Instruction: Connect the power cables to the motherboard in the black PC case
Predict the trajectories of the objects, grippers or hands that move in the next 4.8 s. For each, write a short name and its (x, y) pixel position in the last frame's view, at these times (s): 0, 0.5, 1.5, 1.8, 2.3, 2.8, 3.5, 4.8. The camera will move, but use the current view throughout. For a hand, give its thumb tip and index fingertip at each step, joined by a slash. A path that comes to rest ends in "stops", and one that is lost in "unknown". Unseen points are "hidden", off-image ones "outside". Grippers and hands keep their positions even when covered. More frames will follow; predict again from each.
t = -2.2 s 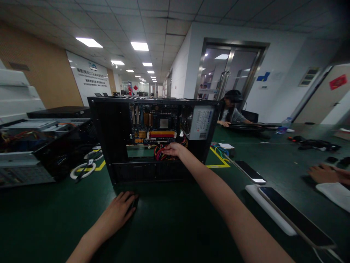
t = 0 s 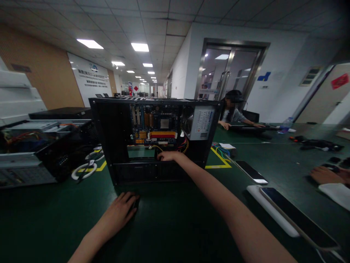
right hand: (163, 164)/(157, 163) (163, 166)/(162, 168) (157, 157)/(160, 158) (159, 150)/(160, 148) (165, 149)/(165, 147) (166, 148)/(166, 146) (166, 147)/(166, 145) (167, 145)/(167, 145)

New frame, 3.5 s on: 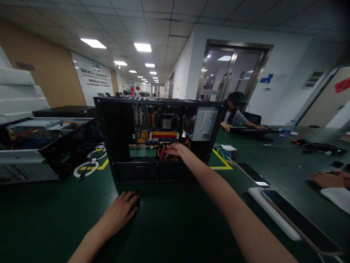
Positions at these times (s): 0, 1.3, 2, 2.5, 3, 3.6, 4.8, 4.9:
right hand: (168, 147)/(168, 145) (168, 145)/(169, 145) (164, 157)/(161, 157) (164, 165)/(163, 166) (165, 166)/(165, 168) (160, 161)/(162, 162) (168, 148)/(168, 148) (168, 148)/(168, 147)

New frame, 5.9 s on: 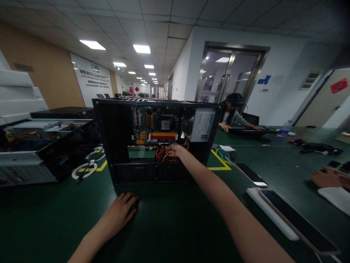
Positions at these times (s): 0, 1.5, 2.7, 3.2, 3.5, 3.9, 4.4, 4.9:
right hand: (167, 149)/(167, 148) (162, 155)/(163, 156) (164, 168)/(163, 168) (161, 165)/(162, 165) (158, 157)/(157, 157) (159, 149)/(160, 148) (165, 150)/(165, 149) (167, 149)/(165, 148)

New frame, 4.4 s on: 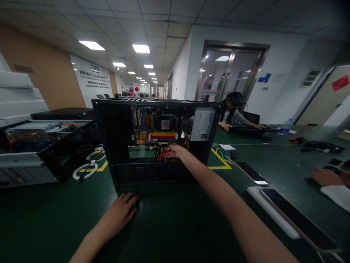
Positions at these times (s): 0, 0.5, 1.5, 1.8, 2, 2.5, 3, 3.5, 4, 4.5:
right hand: (165, 150)/(165, 149) (167, 149)/(165, 148) (168, 148)/(166, 146) (167, 147)/(166, 147) (165, 147)/(165, 148) (165, 149)/(165, 149) (165, 165)/(165, 166) (166, 168)/(164, 170) (163, 164)/(164, 166) (161, 154)/(161, 152)

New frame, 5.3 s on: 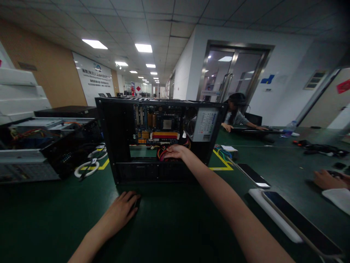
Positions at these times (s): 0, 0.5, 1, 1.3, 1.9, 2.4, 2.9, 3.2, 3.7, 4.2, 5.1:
right hand: (168, 152)/(166, 148) (168, 151)/(166, 147) (168, 151)/(167, 148) (168, 147)/(167, 147) (169, 148)/(169, 148) (169, 155)/(168, 156) (163, 166)/(159, 165) (165, 170)/(164, 173) (162, 164)/(164, 166) (161, 155)/(161, 157) (169, 150)/(168, 148)

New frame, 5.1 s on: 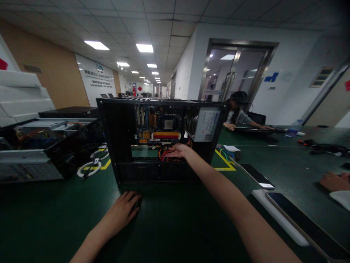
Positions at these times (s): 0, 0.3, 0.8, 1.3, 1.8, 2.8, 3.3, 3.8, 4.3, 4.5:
right hand: (170, 150)/(169, 148) (170, 150)/(168, 147) (170, 149)/(168, 147) (169, 148)/(169, 146) (169, 147)/(168, 146) (171, 153)/(168, 154) (165, 167)/(162, 168) (167, 167)/(165, 169) (163, 164)/(163, 163) (162, 160)/(163, 159)

